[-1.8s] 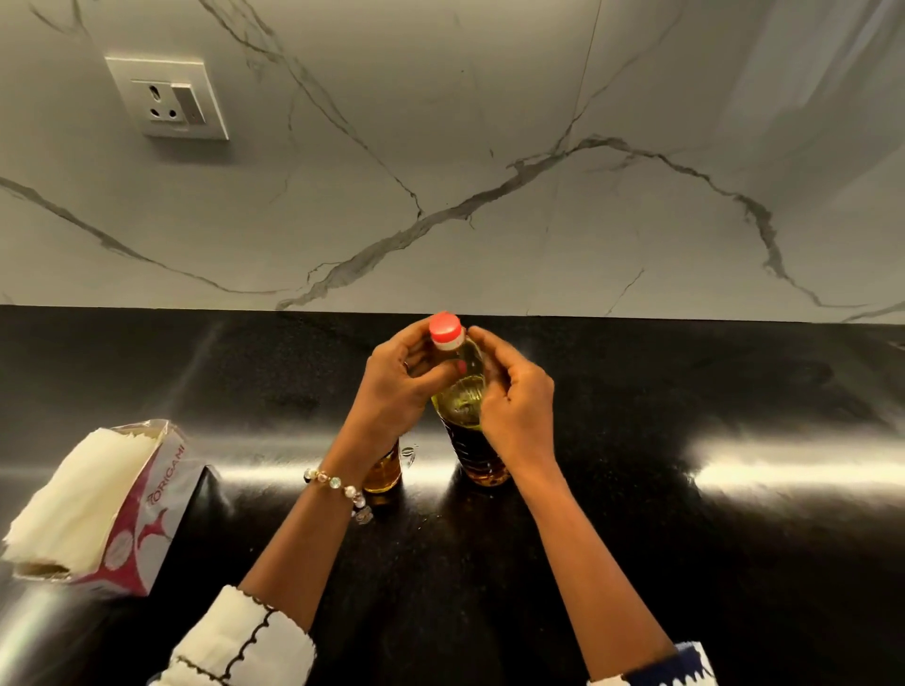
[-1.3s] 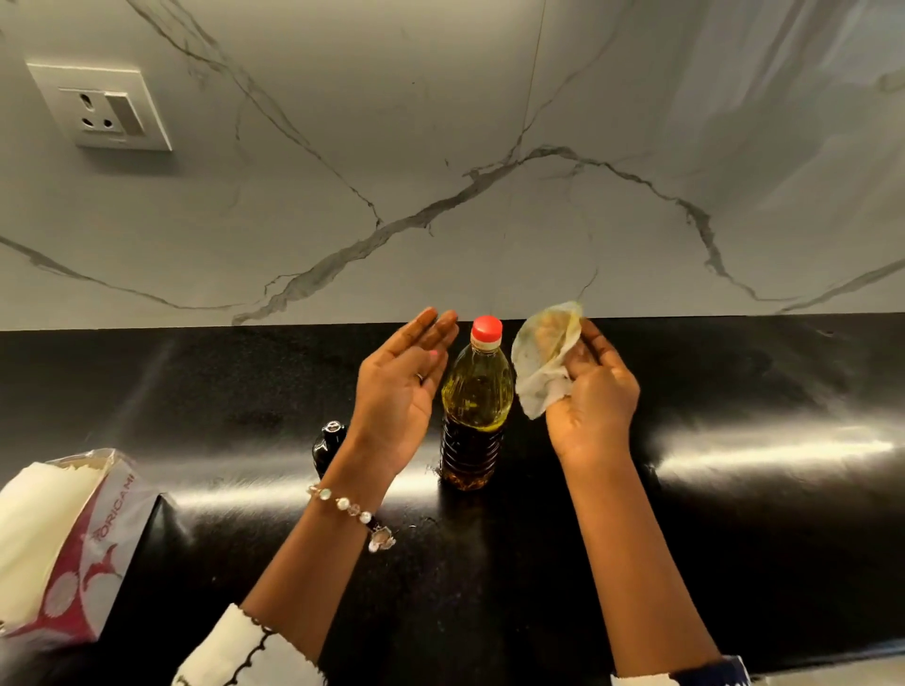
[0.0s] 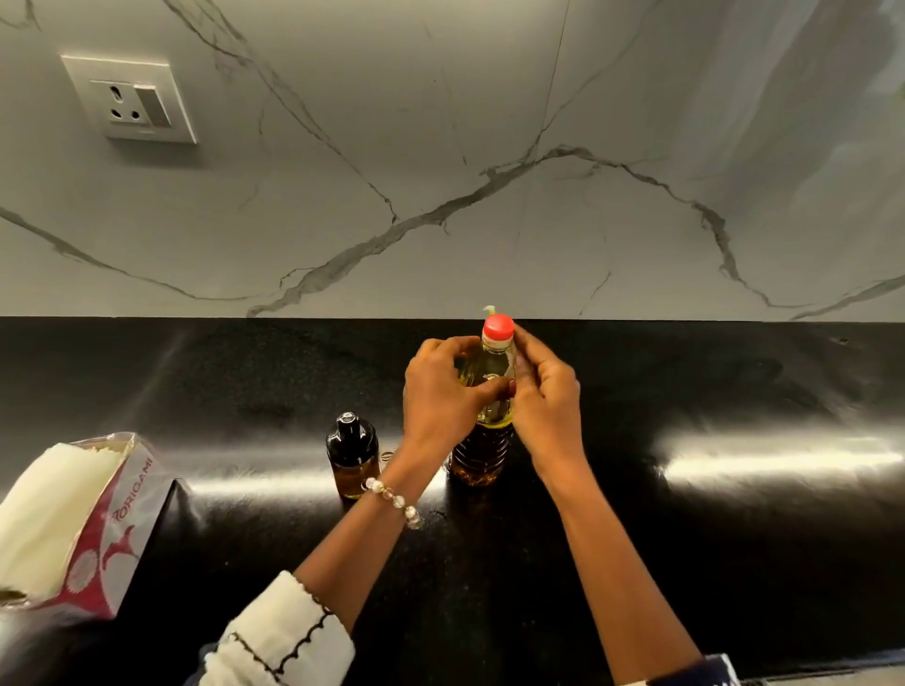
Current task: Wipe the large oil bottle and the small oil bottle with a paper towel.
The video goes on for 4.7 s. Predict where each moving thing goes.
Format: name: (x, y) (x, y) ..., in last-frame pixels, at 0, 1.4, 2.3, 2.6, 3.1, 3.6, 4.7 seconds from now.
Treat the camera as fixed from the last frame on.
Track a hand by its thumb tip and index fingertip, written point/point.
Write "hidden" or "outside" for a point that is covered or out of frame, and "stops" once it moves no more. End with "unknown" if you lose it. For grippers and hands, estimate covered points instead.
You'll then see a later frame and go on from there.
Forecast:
large oil bottle with red cap: (486, 405) (486, 402) (487, 399) (486, 398) (480, 399) (476, 399) (447, 393)
oil-stained paper towel: (509, 362) (514, 374) (548, 371) (531, 369) (502, 366) (549, 399) (474, 374)
left hand: (511, 381)/(479, 340) (488, 376)/(485, 333) (463, 349)/(460, 333) (508, 366)/(478, 335) (493, 367)/(475, 331) (484, 369)/(472, 331) (456, 357)/(433, 333)
right hand: (512, 353)/(506, 320) (518, 357)/(515, 329) (562, 357)/(557, 337) (513, 344)/(501, 325) (505, 373)/(507, 332) (552, 395)/(553, 376) (477, 367)/(485, 355)

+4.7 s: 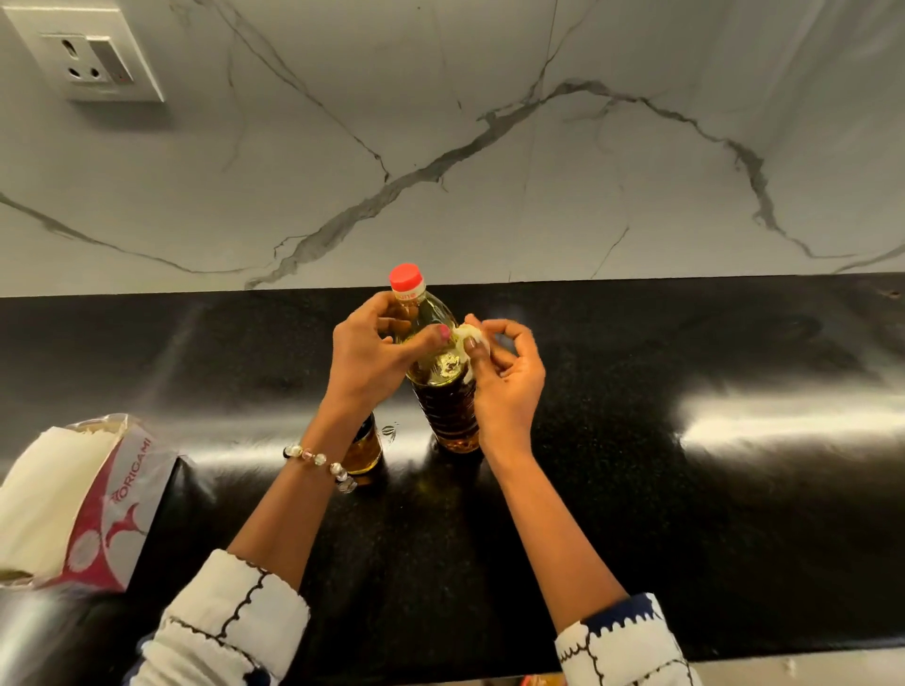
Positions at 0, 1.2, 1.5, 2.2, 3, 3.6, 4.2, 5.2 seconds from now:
large oil bottle with red cap: (438, 368) (405, 371) (410, 375) (401, 367) (443, 387) (449, 386) (443, 372) (445, 388)
oil-stained paper towel: (468, 347) (426, 358) (445, 363) (438, 391) (462, 375) (482, 361) (464, 429) (478, 410)
left hand: (446, 329)/(422, 303) (393, 340)/(386, 306) (386, 343)/(383, 307) (395, 312)/(369, 304) (453, 364)/(444, 309) (462, 345)/(451, 306) (448, 310)/(422, 289) (428, 363)/(443, 305)
right hand: (471, 339)/(480, 325) (439, 357)/(439, 340) (452, 360)/(450, 350) (449, 389)/(448, 375) (480, 379)/(472, 364) (490, 352)/(489, 334) (482, 420)/(480, 407) (484, 393)/(481, 377)

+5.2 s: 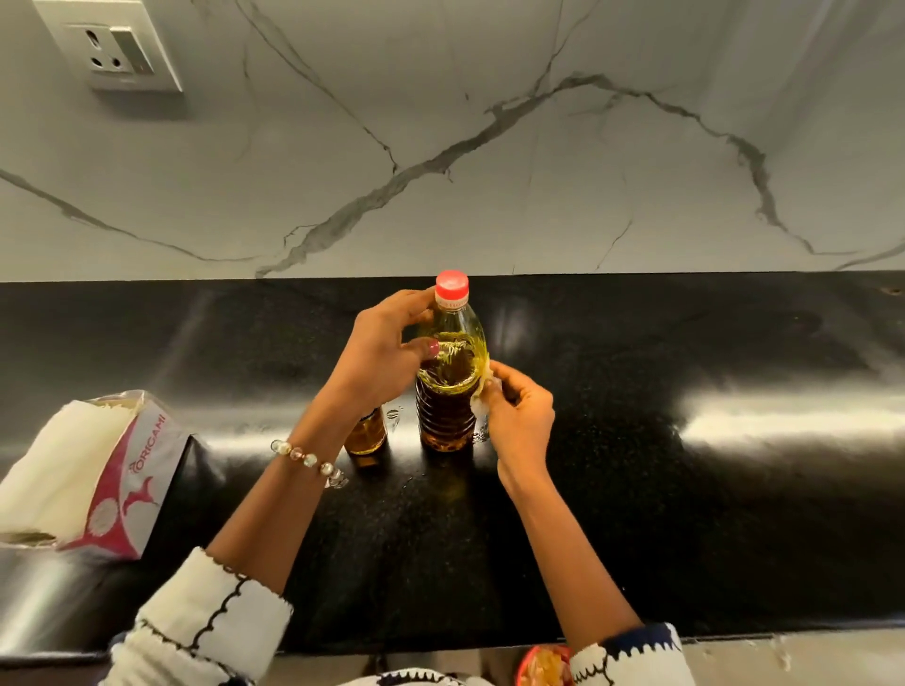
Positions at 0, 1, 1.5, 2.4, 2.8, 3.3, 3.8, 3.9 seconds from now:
large oil bottle with red cap: (450, 368) (450, 359) (434, 355) (425, 364) (424, 359) (429, 365) (459, 367) (458, 368)
oil-stained paper towel: (481, 392) (475, 396) (480, 396) (470, 393) (472, 381) (481, 403) (490, 423) (494, 421)
left hand: (433, 343)/(449, 288) (470, 319)/(451, 288) (431, 305)/(415, 276) (413, 326)/(408, 288) (417, 321)/(408, 284) (446, 347)/(410, 290) (495, 404)/(432, 327) (493, 405)/(433, 338)
right hand: (486, 376)/(484, 360) (484, 401)/(480, 377) (491, 416)/(481, 389) (480, 416)/(460, 372) (454, 422)/(470, 366) (488, 425)/(455, 390) (493, 429)/(488, 431) (496, 424)/(495, 423)

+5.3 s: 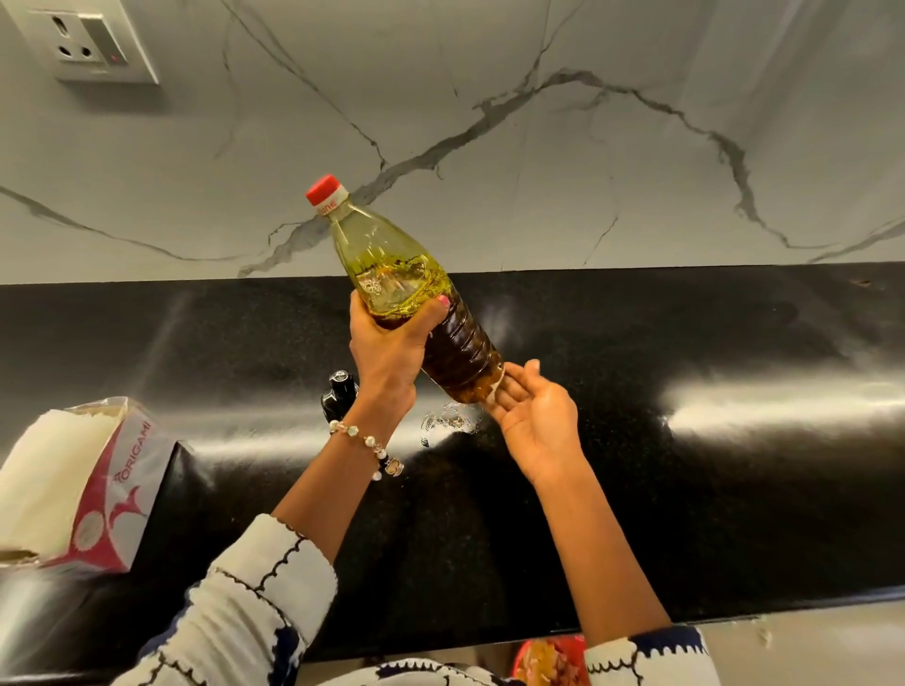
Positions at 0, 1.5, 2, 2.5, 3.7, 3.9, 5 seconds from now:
large oil bottle with red cap: (410, 297) (569, 346) (579, 345) stops
oil-stained paper towel: (493, 385) (569, 460) (451, 420) (334, 362) (340, 376) (358, 378) (384, 378)
left hand: (449, 300)/(398, 276) (599, 384)/(554, 322) (381, 343)/(377, 332) (353, 411)/(329, 373) (353, 408)/(337, 373) (357, 409)/(336, 374) (348, 416)/(343, 371)
right hand: (527, 365)/(495, 365) (584, 467)/(564, 430) (463, 417)/(459, 407) (350, 359)/(341, 352) (352, 395)/(345, 364) (365, 373)/(358, 358) (396, 378)/(379, 365)

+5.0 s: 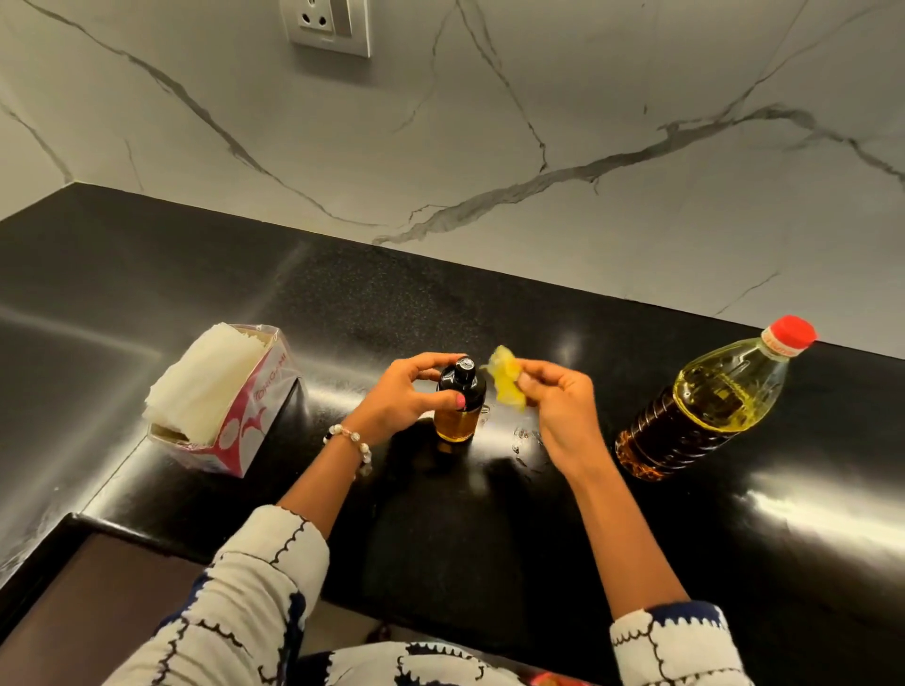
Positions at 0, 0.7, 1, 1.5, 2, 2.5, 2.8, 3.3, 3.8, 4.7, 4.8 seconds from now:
oil-stained paper towel: (505, 376) (484, 379) (483, 376) (451, 360) (489, 383) (496, 364) (467, 361) (470, 357) (455, 361) (478, 362) (475, 363)
left hand: (460, 402)/(465, 358) (463, 394)/(445, 367) (461, 385)/(449, 359) (461, 382)/(455, 360) (457, 385)/(458, 358) (455, 375)/(465, 352) (458, 372)/(461, 354) (459, 370)/(464, 354) (459, 371)/(464, 354) stops
right hand: (516, 380)/(503, 363) (500, 396)/(484, 370) (510, 396)/(482, 364) (510, 384)/(457, 361) (534, 415)/(484, 373) (503, 362)/(498, 347) (477, 364)/(456, 345) (460, 376)/(457, 352) (463, 361)/(455, 350) (479, 375)/(469, 342) (466, 377)/(468, 349)

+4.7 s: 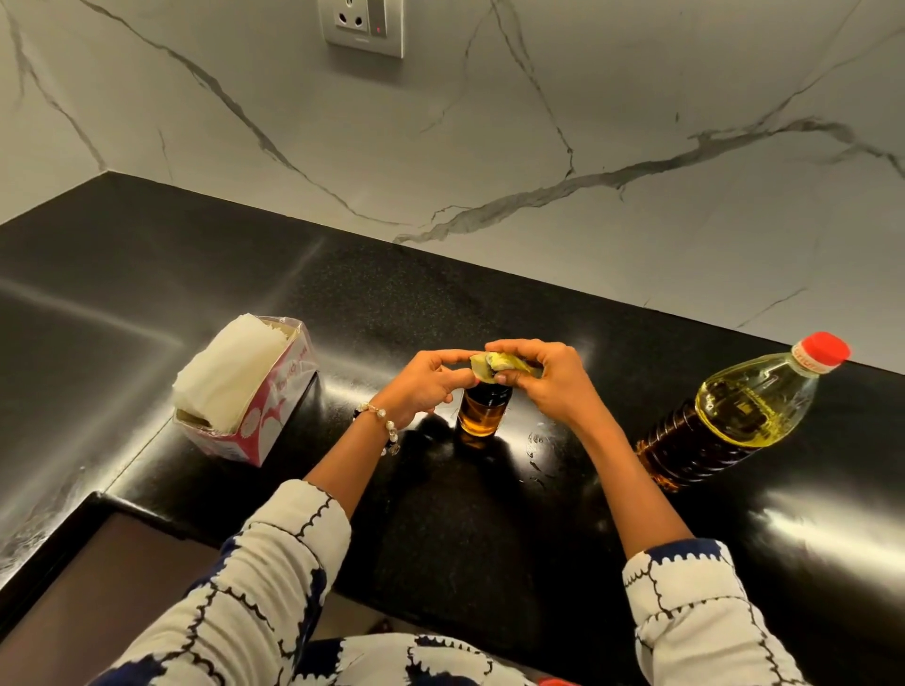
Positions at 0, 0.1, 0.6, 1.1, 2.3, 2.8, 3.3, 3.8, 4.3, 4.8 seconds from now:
oil-stained paper towel: (498, 365) (495, 365) (517, 337) (509, 347) (480, 362) (527, 384) (551, 356) (538, 367) (528, 386) (523, 401)
left hand: (477, 373)/(488, 357) (480, 372)/(490, 360) (478, 376)/(470, 371) (492, 382)/(483, 364) (505, 399)/(488, 372) (508, 394)/(487, 346) (441, 326)/(464, 337) (477, 324)/(489, 329) (506, 413)/(497, 358) (508, 410)/(494, 355)
right hand: (498, 378)/(490, 344) (485, 378)/(489, 351) (523, 326)/(509, 325) (512, 357)/(507, 341) (524, 382)/(483, 369) (520, 402)/(519, 374) (556, 357)/(557, 344) (562, 376)/(553, 355) (510, 436)/(520, 388) (508, 455)/(511, 399)

